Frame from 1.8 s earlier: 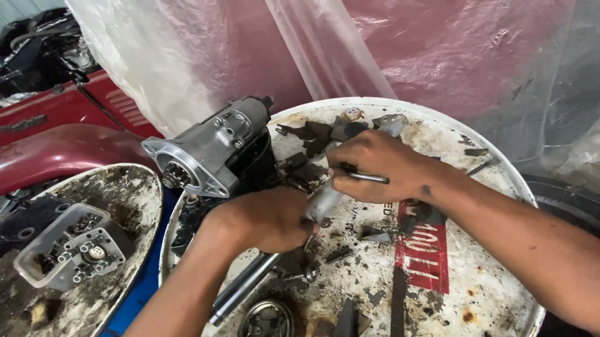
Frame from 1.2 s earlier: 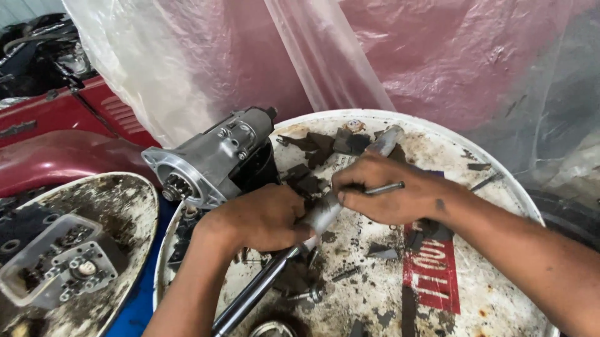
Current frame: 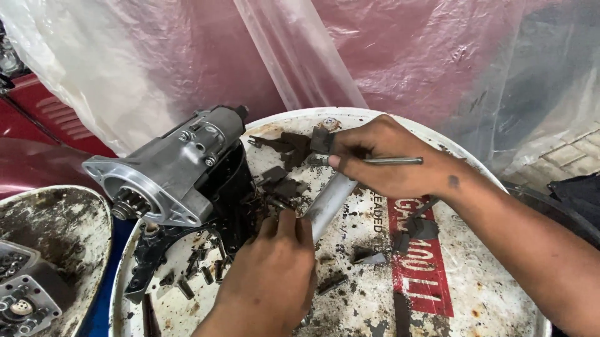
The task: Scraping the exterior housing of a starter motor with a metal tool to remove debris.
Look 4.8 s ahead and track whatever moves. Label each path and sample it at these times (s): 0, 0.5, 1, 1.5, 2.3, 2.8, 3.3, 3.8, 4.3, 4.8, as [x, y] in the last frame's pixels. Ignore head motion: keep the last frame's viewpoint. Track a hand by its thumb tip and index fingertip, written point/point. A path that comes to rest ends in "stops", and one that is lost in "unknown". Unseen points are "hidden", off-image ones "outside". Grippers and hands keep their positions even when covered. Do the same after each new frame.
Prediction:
silver motorcycle fork tube: [322, 213] [329, 217] [315, 243] [313, 242] [308, 243] [306, 241] [306, 242] [305, 239] stops
thin metal scraping tool: [380, 161] [381, 157] [369, 197] [385, 233] [371, 229] [372, 230] [362, 236] [363, 237] stops
left hand: [303, 262]/[304, 219] [308, 272]/[316, 241] [313, 278]/[300, 265] [309, 280]/[287, 284] [311, 274]/[299, 273] [307, 278]/[281, 277] [307, 275]/[277, 273] [302, 272]/[285, 274] [300, 269]/[294, 266] [299, 269]/[295, 267]
right hand: [330, 164]/[345, 180] [329, 160]/[353, 177] [331, 217]/[346, 229] [336, 260]/[345, 267] [315, 238]/[333, 245] [327, 237]/[346, 248] [314, 249]/[336, 255] [316, 247]/[337, 258] [321, 247]/[333, 259] [322, 248]/[334, 260]

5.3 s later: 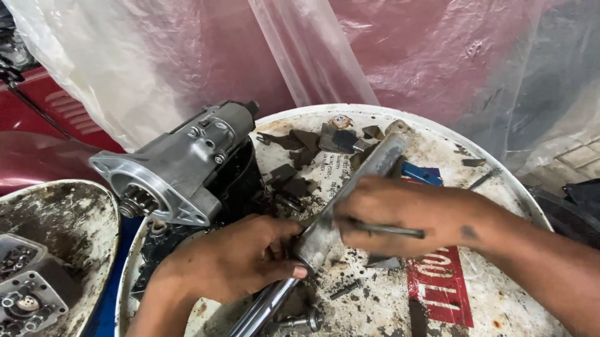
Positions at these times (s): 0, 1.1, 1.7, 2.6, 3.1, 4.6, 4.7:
silver motorcycle fork tube: [320, 236] [316, 235] [314, 232] [310, 229] [308, 231] [313, 230] [313, 230]
thin metal scraping tool: [382, 228] [374, 227] [372, 253] [366, 283] [378, 249] [391, 230] [384, 202]
left hand: [308, 273]/[306, 269] [302, 267]/[286, 270] [302, 257]/[286, 272] [300, 254]/[282, 273] [296, 250]/[276, 267] [300, 255]/[278, 269] [300, 256]/[280, 271]
right hand: [340, 236]/[363, 250] [331, 236]/[336, 243] [312, 233]/[310, 255] [322, 277]/[331, 278] [325, 220]/[355, 260] [336, 247]/[374, 256] [341, 223]/[353, 249]

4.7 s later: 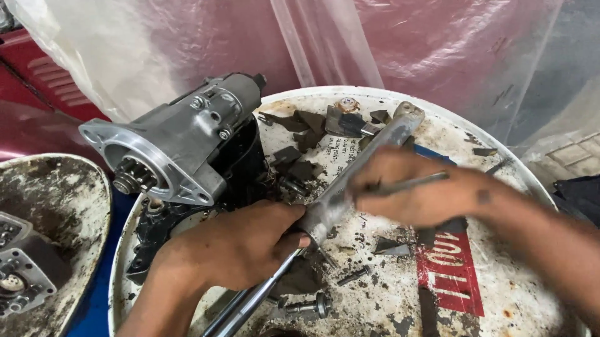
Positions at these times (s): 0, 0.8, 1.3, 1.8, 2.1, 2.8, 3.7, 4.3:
thin metal scraping tool: [401, 185] [390, 185] [388, 210] [382, 227] [390, 222] [387, 227] [383, 207] [388, 191]
left hand: [310, 239]/[289, 254] [308, 246]/[293, 254] [323, 245]/[305, 246] [326, 247]/[319, 242] [325, 247]/[320, 243] [320, 246]/[310, 246] [318, 242]/[308, 238] [319, 244]/[311, 245]
right hand: [353, 207]/[365, 233] [343, 186]/[366, 204] [334, 218]/[358, 235] [327, 232]/[331, 248] [329, 230]/[325, 239] [334, 242]/[350, 254] [333, 219]/[348, 237] [344, 206]/[370, 220]

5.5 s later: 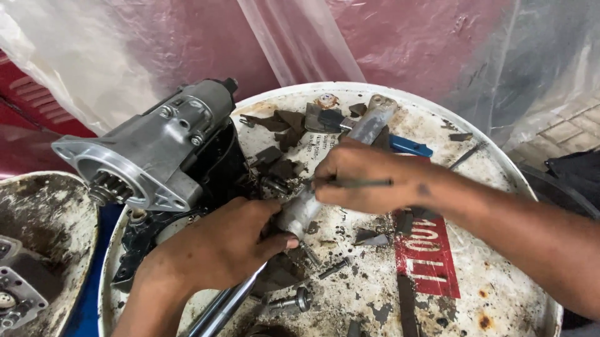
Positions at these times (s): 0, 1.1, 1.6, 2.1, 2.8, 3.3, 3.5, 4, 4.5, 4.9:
thin metal scraping tool: [354, 183] [360, 187] [345, 215] [366, 225] [363, 213] [354, 242] [366, 201] [361, 223] [357, 226] [359, 214]
left hand: [298, 240]/[279, 249] [295, 237]/[285, 243] [292, 234]/[280, 251] [291, 233]/[271, 247] [289, 237]/[272, 252] [283, 246]/[276, 249] stops
right hand: [317, 194]/[336, 213] [316, 197]/[345, 208] [314, 235]/[328, 246] [314, 235]/[333, 249] [308, 215]/[325, 229] [311, 256]/[332, 266] [316, 207]/[322, 218] [307, 223]/[318, 230] [311, 238]/[334, 249] [309, 224]/[333, 234]

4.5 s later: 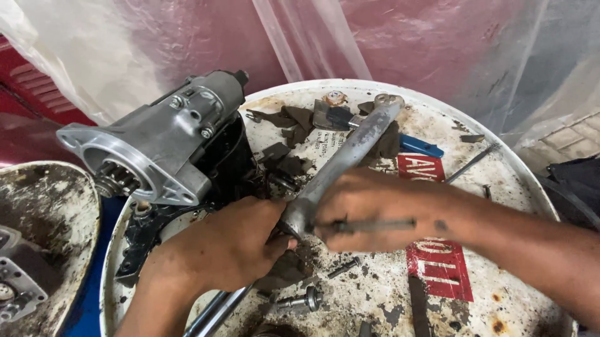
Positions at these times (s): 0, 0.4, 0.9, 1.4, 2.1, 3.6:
thin metal scraping tool: [370, 226] [373, 214] [362, 207] [366, 249] [367, 257] [375, 213]
left hand: [292, 241]/[282, 247] [292, 241]/[289, 247] [288, 242]/[285, 252] [292, 242]/[285, 249] [291, 244]/[283, 246] [301, 262]/[293, 217]
right hand: [323, 237]/[346, 249] [322, 222]/[345, 234] [320, 226]/[346, 233] [310, 245]/[312, 251] [313, 262]/[333, 278] [308, 238]/[336, 256]

